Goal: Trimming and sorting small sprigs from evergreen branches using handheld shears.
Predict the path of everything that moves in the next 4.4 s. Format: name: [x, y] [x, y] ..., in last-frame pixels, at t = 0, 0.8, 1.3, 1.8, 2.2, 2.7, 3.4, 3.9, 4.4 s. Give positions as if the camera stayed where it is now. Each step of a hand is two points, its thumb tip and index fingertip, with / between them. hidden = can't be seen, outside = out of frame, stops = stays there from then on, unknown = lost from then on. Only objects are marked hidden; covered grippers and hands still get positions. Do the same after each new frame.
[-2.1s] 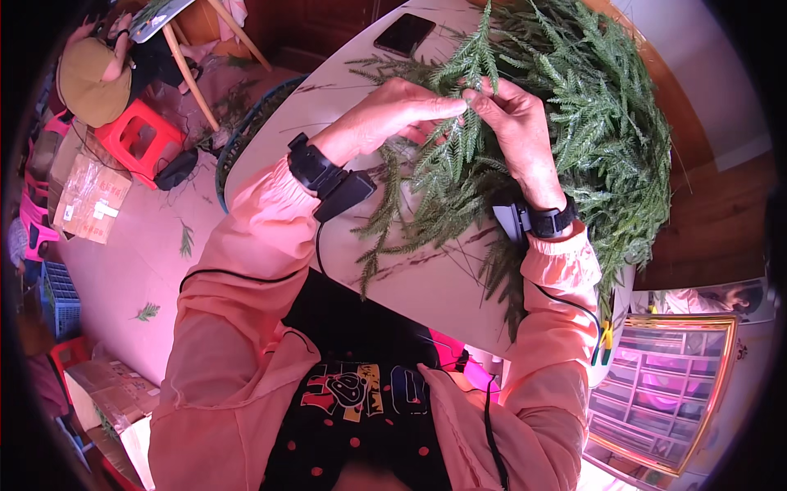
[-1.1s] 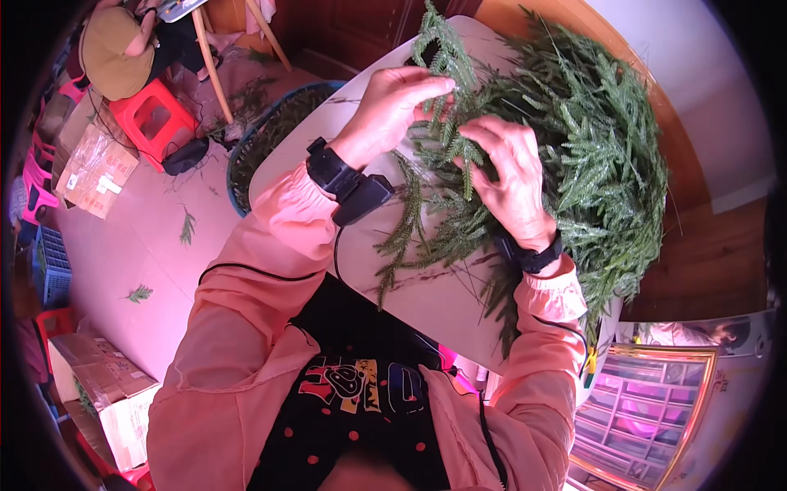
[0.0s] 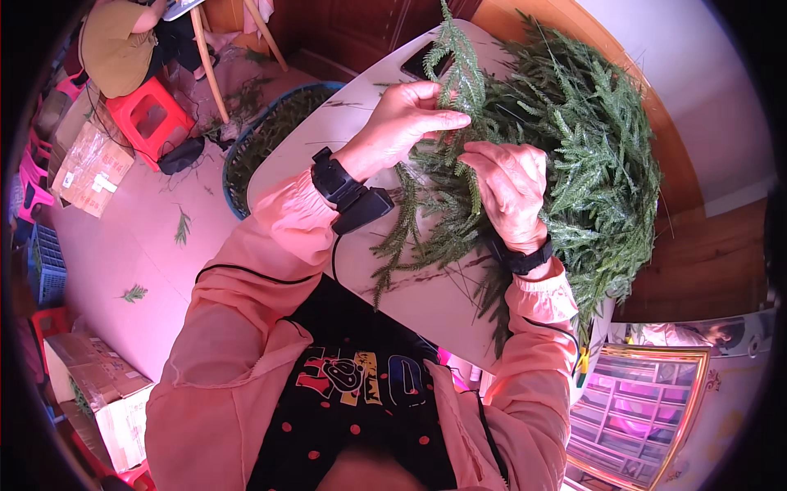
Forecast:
green evergreen branch with wire stem: [462, 101] [449, 85] [436, 148] [455, 161] [463, 171] [463, 172] [454, 164] [459, 164] [459, 176]
left hand: [458, 119]/[461, 108] [411, 51]/[428, 55] [449, 108]/[461, 97] [458, 134]/[465, 126] [459, 158]/[463, 151] [466, 157]/[469, 150] [451, 145]/[459, 140] [462, 144]/[474, 140] [451, 159]/[474, 154]
right hand: [476, 168]/[469, 156] [465, 166]/[469, 157] [469, 161]/[471, 149] [484, 152]/[486, 148] [479, 152]/[481, 151] [479, 143]/[480, 138] [471, 161]/[464, 150] [488, 153]/[473, 150] [476, 164]/[466, 160]

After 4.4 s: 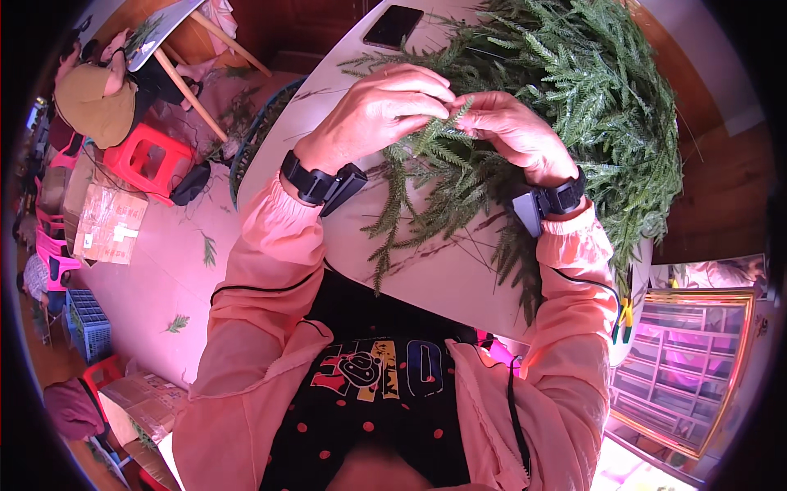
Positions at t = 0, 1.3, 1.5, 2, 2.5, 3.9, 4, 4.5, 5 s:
green evergreen branch with wire stem: [440, 135] [427, 120] [434, 106] [437, 109] [438, 125] [427, 124] [418, 127] [423, 92] [429, 99]
left hand: [425, 119]/[447, 107] [430, 89]/[426, 95] [424, 92]/[423, 98] [433, 98]/[417, 100] [434, 105]/[424, 100] [432, 101]/[420, 113] [427, 98]/[420, 111] [417, 72]/[415, 75] [425, 83]/[431, 74]
right hand: [457, 117]/[446, 116] [442, 115]/[448, 110] [453, 103]/[454, 96] [458, 100]/[449, 83] [451, 113]/[440, 105] [445, 119]/[442, 114] [441, 113]/[440, 104] [460, 87]/[464, 72] [459, 91]/[463, 78]

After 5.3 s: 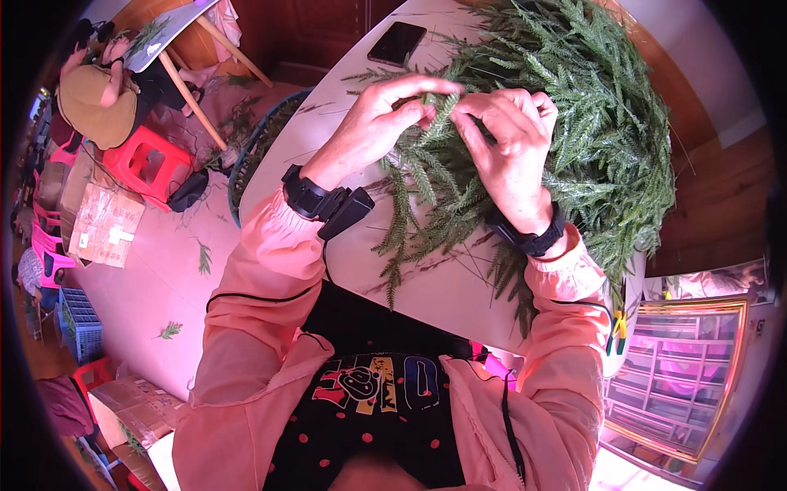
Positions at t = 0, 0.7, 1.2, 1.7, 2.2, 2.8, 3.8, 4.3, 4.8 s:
green evergreen branch with wire stem: [433, 123] [401, 133] [406, 138] [420, 148] [444, 155] [451, 158] [474, 126] [470, 125] [210, 132]
yellow and green handled pliers: [619, 325] [619, 325] [622, 315] [580, 280] [498, 185] [482, 170] [525, 149] [526, 149] [624, 221]
left hand: [431, 105]/[450, 94] [399, 101]/[422, 92] [407, 117]/[430, 111] [410, 121]/[451, 123] [420, 133]/[467, 139] [428, 136]/[465, 141] [443, 127]/[462, 84] [446, 122]/[462, 90] [189, 144]/[195, 136]
right hand: [461, 115]/[463, 107] [644, 299]/[653, 285] [614, 325]/[624, 316] [575, 312]/[552, 271] [506, 215]/[476, 192] [481, 194]/[459, 185] [527, 169]/[504, 142] [533, 171]/[511, 149] [624, 233]/[607, 196]

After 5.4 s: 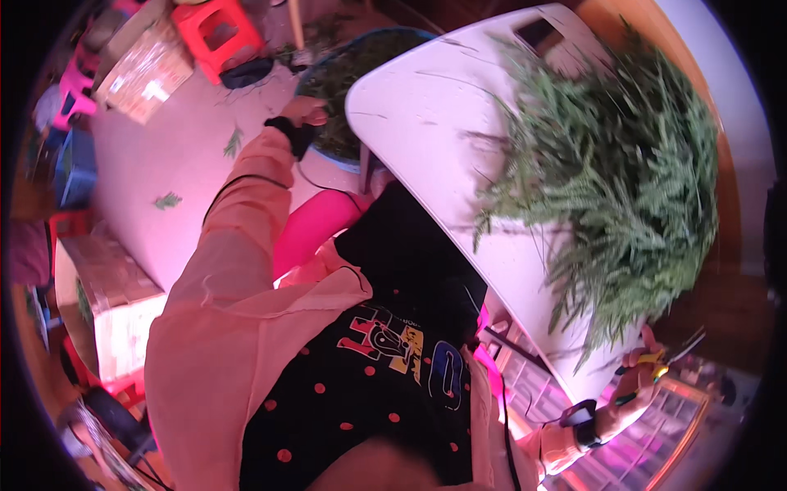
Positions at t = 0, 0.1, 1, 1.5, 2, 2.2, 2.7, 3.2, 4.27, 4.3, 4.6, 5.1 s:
green evergreen branch with wire stem: [498, 190] [498, 190] [498, 190] [528, 142] [609, 137] [604, 133] [598, 133] [594, 129] [596, 120] [595, 121] [588, 119] [584, 112]
yellow and green handled pliers: [658, 361] [648, 376] [615, 345] [614, 352] [612, 360] stops
left hand: [321, 99]/[323, 102] [306, 85]/[310, 85] [500, 86]/[473, 104] [548, 66]/[545, 89] [615, 77]/[613, 101] [605, 78]/[605, 99] [595, 86]/[598, 92] [580, 67]/[585, 79] [584, 82]/[590, 85] [586, 87]/[590, 92] [585, 84]/[587, 95] [579, 71]/[581, 81]
right hand: [645, 370]/[653, 344] [637, 377]/[645, 357] [610, 345]/[617, 346] [656, 303]/[658, 282] [617, 153]/[610, 141] [605, 143]/[602, 140] [596, 138]/[594, 144] [588, 141]/[585, 148] [595, 145]/[587, 143] [595, 145]/[587, 142] [586, 143]/[580, 143] [583, 153]/[581, 159]

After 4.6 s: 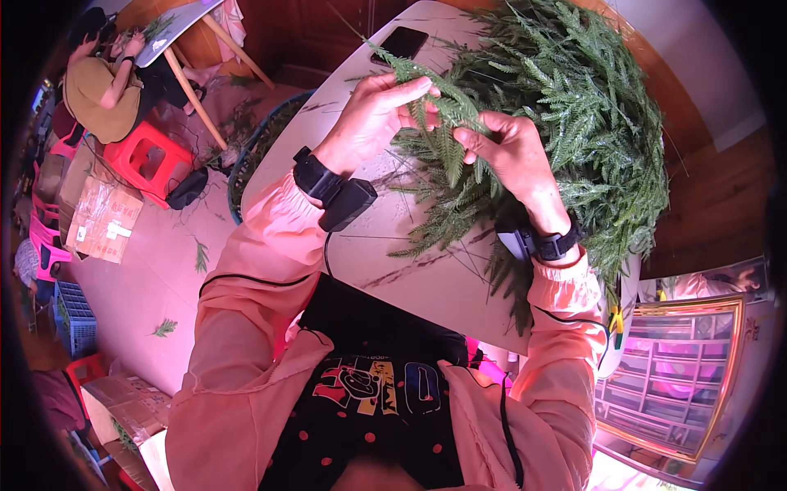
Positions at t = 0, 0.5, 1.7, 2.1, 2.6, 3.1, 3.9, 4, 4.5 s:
green evergreen branch with wire stem: [448, 110] [440, 107] [436, 108] [436, 96] [437, 94] [432, 96] [417, 106] [409, 108] [443, 131]
left hand: [421, 79]/[434, 87] [409, 69]/[422, 76] [437, 102]/[436, 112] [422, 80]/[430, 85] [439, 94]/[443, 99] [442, 104]/[442, 105] [401, 54]/[420, 54] [400, 62]/[416, 56] [415, 102]/[428, 84]
right hand: [459, 137]/[457, 138] [461, 149]/[464, 155] [456, 145]/[458, 145] [491, 121]/[488, 106] [477, 157]/[466, 146] [472, 160]/[454, 148] [444, 181]/[436, 169] [442, 182]/[438, 167] [467, 158]/[479, 139]

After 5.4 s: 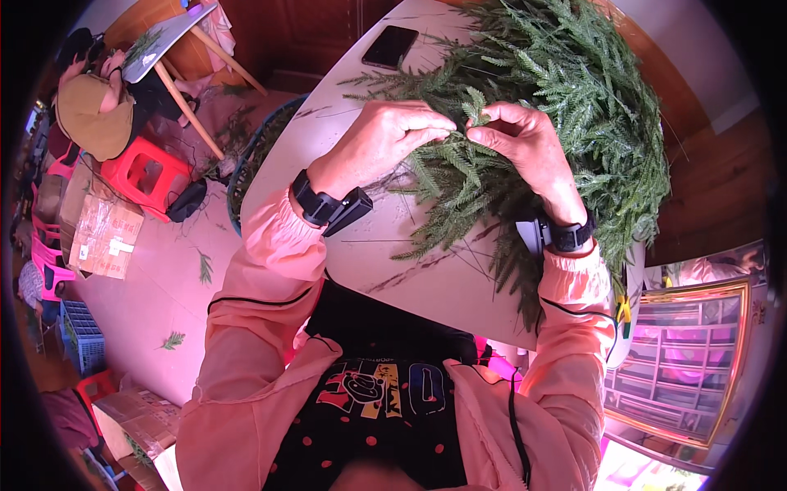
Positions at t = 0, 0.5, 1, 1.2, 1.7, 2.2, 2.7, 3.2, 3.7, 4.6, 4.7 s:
green evergreen branch with wire stem: [453, 153] [449, 157] [434, 151] [438, 153] [448, 159] [441, 154] [419, 154] [414, 153] [438, 153] [438, 163] [440, 163]
left hand: [439, 131]/[449, 123] [447, 133]/[456, 121] [432, 116]/[435, 107] [436, 120]/[438, 114] [440, 130]/[462, 115] [434, 135]/[446, 123] [429, 129]/[426, 131] [435, 129]/[434, 136] [440, 125]/[439, 114] [432, 141]/[447, 128] [430, 140]/[446, 126]
right hand: [474, 133]/[471, 123] [465, 125]/[465, 118] [455, 130]/[453, 125] [455, 131]/[452, 123] [467, 128]/[453, 112] [457, 138]/[453, 125] [440, 159]/[440, 139] [445, 148]/[451, 137] [458, 129]/[459, 113] [458, 139]/[449, 138] [464, 138]/[453, 132]

